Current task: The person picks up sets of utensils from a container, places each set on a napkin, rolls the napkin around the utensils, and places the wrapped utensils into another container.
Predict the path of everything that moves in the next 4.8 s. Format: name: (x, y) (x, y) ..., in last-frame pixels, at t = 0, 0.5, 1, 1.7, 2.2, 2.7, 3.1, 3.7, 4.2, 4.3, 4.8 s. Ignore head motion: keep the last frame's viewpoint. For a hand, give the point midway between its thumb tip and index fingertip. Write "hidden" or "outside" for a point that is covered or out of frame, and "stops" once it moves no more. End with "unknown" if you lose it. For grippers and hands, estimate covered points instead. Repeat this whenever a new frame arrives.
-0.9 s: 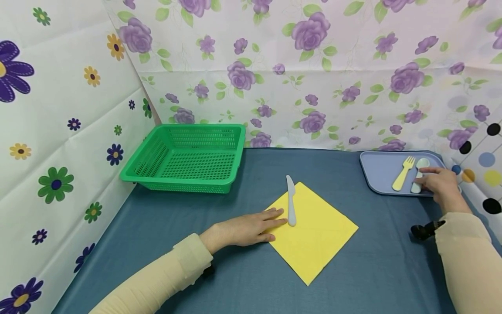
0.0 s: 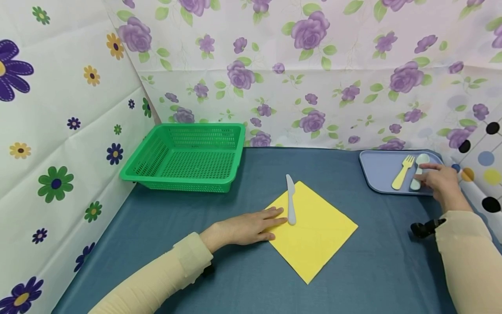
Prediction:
pale green plastic spoon: (419, 172) (413, 163) (401, 161) (386, 158) (370, 159) (354, 163) (339, 169) (327, 173) (322, 175) (321, 176) (310, 185)
right hand: (412, 172) (401, 161) unknown

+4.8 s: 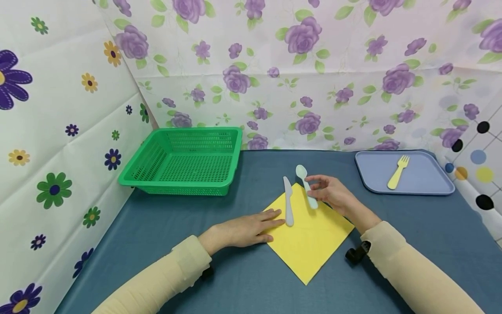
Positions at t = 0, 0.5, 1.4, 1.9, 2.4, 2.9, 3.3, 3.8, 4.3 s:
pale green plastic spoon: (307, 187) (300, 194) (298, 200) stops
right hand: (302, 185) (294, 193) (293, 198) (292, 201) (291, 201) (292, 201) (293, 199) (295, 194) (298, 189)

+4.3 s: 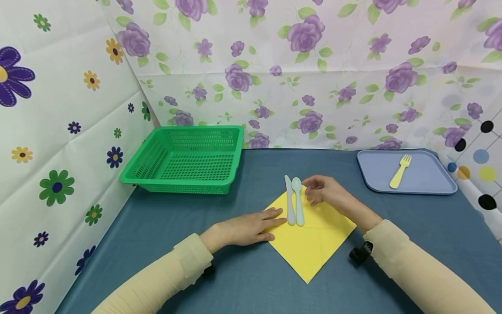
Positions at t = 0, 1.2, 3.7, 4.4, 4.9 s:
right hand: (300, 188) (337, 163) (392, 167) (392, 172) (393, 172)

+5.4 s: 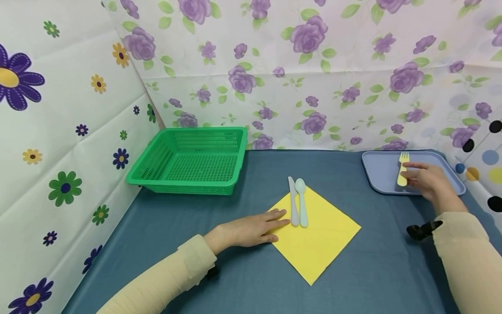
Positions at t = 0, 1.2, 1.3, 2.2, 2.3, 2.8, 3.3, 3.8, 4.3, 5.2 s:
yellow plastic fork: hidden (370, 161) (366, 161) (342, 170) (340, 170) (330, 175) (320, 184) (313, 193) (312, 198) (312, 200)

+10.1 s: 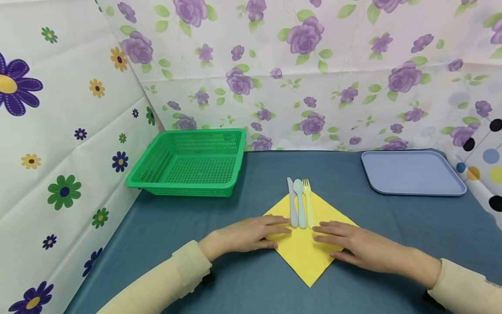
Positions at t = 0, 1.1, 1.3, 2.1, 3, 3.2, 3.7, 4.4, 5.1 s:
yellow paper napkin: (309, 233) (308, 233) (308, 232) (308, 230) (304, 211) (304, 209) stops
left hand: (281, 237) (278, 247) (277, 246) (275, 235) (275, 212) (275, 211) (286, 211) (293, 220) (293, 218)
right hand: (317, 245) (317, 254) (315, 249) (319, 246) (322, 213) (321, 211) (320, 210) (317, 205) (313, 232)

